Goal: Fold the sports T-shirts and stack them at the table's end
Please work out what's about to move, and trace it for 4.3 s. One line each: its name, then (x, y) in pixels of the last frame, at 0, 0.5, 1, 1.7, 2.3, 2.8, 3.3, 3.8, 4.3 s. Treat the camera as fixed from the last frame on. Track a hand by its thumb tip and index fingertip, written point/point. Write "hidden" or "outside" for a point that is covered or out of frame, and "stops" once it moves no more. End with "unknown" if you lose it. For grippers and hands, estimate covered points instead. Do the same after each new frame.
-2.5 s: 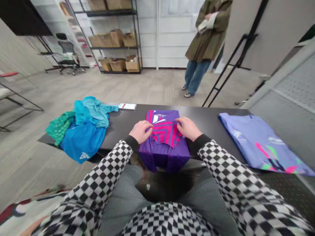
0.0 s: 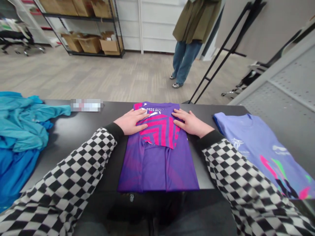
left hand: (148, 126)/(150, 115) (148, 121)/(151, 110) (146, 123)/(147, 112) (146, 117)/(145, 106) (144, 117)/(143, 104) (145, 115)/(145, 105) (142, 118)/(144, 106) (127, 163)/(134, 147) (112, 193)/(117, 194)
right hand: (174, 120)/(170, 114) (174, 115)/(169, 110) (172, 121)/(169, 114) (173, 117)/(172, 106) (171, 118)/(171, 107) (168, 116)/(169, 105) (172, 118)/(171, 104) (177, 155)/(171, 140) (136, 168)/(146, 172)

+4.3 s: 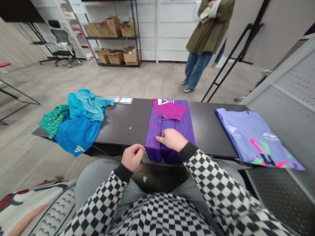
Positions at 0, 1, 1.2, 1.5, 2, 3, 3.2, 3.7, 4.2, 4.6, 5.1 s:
purple T-shirt with pink stripes: (170, 128) (170, 132) (170, 132) (171, 133) (170, 131) (171, 143) (171, 147) (173, 148) (171, 148) (171, 128) (171, 121)
left hand: (142, 149)/(144, 151) (153, 155)/(153, 154) (154, 156)/(151, 157) (155, 157)/(153, 153) (158, 163)/(156, 159) (155, 185)/(150, 178) (148, 185)/(146, 169) (139, 189)/(150, 186) (138, 185)/(152, 184) (157, 109)/(158, 108) (159, 98)/(159, 97)
right hand: (157, 137)/(163, 141) (158, 155)/(158, 153) (157, 157)/(161, 162) (160, 156)/(162, 162) (182, 161)/(187, 166) (191, 191)/(194, 172) (197, 198)/(193, 185) (209, 204)/(197, 195) (223, 191)/(211, 184) (192, 110)/(190, 111) (186, 99)/(187, 100)

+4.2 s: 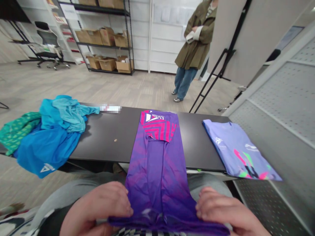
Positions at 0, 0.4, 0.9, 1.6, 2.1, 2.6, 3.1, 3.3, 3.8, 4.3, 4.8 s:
purple T-shirt with pink stripes: (158, 164) (160, 140) (160, 131) (159, 132) (158, 133) (156, 172) (160, 151) (159, 149) (161, 139) (143, 133) (153, 138)
left hand: (115, 218)/(133, 216) (145, 119)/(146, 119) (148, 108)/(148, 106) (141, 116)/(143, 112) (134, 163)/(142, 151) (115, 198)/(124, 203) (141, 133)/(140, 133) (143, 125)/(143, 125) (149, 118)/(151, 115) (128, 144)/(125, 138) (144, 166)/(148, 156)
right hand: (213, 220)/(200, 211) (180, 122)/(178, 123) (175, 109)/(176, 111) (177, 118)/(175, 114) (179, 166)/(173, 153) (208, 205)/(199, 202) (179, 138)/(181, 139) (177, 130)/(179, 130) (176, 116)/(174, 114) (166, 150)/(161, 147) (175, 138)/(172, 135)

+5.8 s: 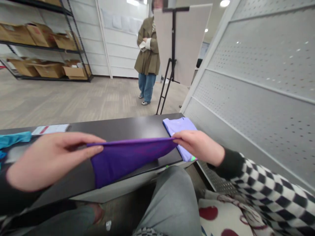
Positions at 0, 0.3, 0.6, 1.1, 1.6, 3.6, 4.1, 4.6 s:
purple T-shirt with pink stripes: (130, 157) (156, 130) (185, 101) (186, 134) (191, 136) (164, 144) stops
turquoise T-shirt with white characters: outside outside outside outside outside outside outside (82, 146)
left hand: (102, 149)/(102, 145) (137, 91)/(132, 91) (170, 96)/(171, 95) (182, 157)/(183, 158) (187, 158)/(186, 161) outside unknown
right hand: (175, 140)/(171, 140) (182, 97)/(181, 99) (207, 90)/(207, 91) (210, 148)/(207, 148) (218, 151)/(213, 151) unknown

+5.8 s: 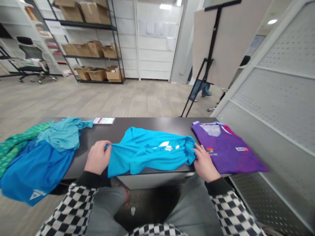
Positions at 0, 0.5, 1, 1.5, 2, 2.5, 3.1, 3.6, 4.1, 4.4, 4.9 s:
turquoise T-shirt with white characters: (150, 151) (152, 151) (151, 159) (151, 159) (152, 158) (150, 160) (149, 159) (146, 160) (149, 156) (153, 156) (143, 154)
left hand: (111, 147)/(112, 146) (128, 159)/(131, 156) (111, 155)/(115, 151) (139, 155)/(140, 152) (116, 147)/(115, 145) (120, 149)/(123, 141) (140, 139)/(136, 139) (138, 140)/(136, 132) (124, 134)/(122, 126) (130, 139)/(127, 131) (126, 137)/(124, 129)
right hand: (196, 158)/(190, 149) (171, 151)/(168, 146) unknown

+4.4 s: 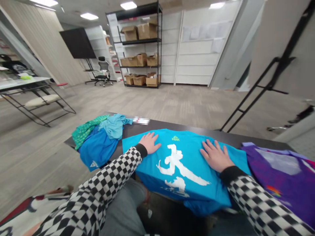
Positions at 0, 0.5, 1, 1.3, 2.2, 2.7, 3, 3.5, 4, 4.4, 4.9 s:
turquoise T-shirt with white characters: (180, 167) (169, 162) (170, 163) (174, 164) (168, 159) (169, 157) (170, 159) stops
left hand: (160, 143)/(158, 134) (156, 140)/(155, 132) (148, 137)/(147, 130) (162, 141)/(160, 132) (162, 135)/(161, 127) (160, 134)/(160, 126) (163, 141)/(164, 137) (137, 183)/(139, 180) (136, 182)/(138, 175) (139, 180)/(137, 176) (134, 177)/(134, 171)
right hand: (200, 149)/(201, 141) (210, 148)/(216, 141) (211, 151)/(220, 146) (194, 149)/(198, 140) (192, 144)/(196, 135) (197, 142)/(196, 136) (197, 152)/(193, 145) (202, 234)/(193, 222) (205, 208)/(204, 204) (219, 217)/(214, 210) (226, 208)/(226, 205)

